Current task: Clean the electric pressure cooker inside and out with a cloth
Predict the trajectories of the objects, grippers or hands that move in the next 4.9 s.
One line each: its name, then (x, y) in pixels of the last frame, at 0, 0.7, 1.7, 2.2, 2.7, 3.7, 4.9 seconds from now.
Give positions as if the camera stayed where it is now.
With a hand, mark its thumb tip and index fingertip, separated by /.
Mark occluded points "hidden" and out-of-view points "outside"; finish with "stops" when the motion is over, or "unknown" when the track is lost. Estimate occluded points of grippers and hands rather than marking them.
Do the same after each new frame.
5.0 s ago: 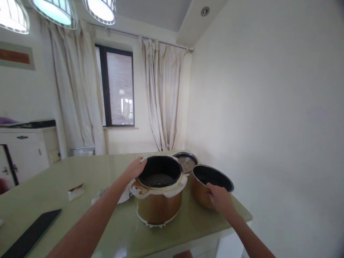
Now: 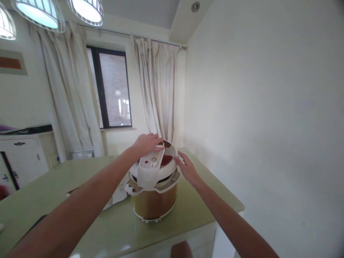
white and steel cooker lid: (154, 163) (154, 166) (154, 170) stops
left hand: (163, 149)/(160, 144) (141, 161)/(138, 154) (140, 186)/(130, 177) (139, 187)/(124, 175) (139, 185)/(132, 178) (121, 179)/(128, 168) (127, 181)/(126, 173)

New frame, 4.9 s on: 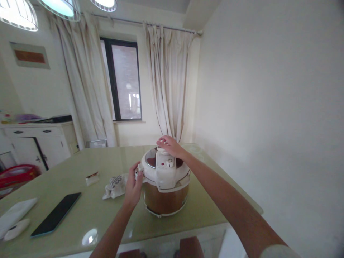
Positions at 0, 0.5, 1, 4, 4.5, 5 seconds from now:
gold pressure cooker body: (166, 194) (170, 190) (188, 161) (188, 158) stops
white and steel cooker lid: (166, 164) (170, 161) (188, 144) stops
left hand: (140, 172)/(138, 164) (164, 199)/(149, 177) (189, 170)/(171, 157) unknown
right hand: (157, 142)/(160, 141) (187, 202)/(191, 187) (195, 182)/(198, 173) unknown

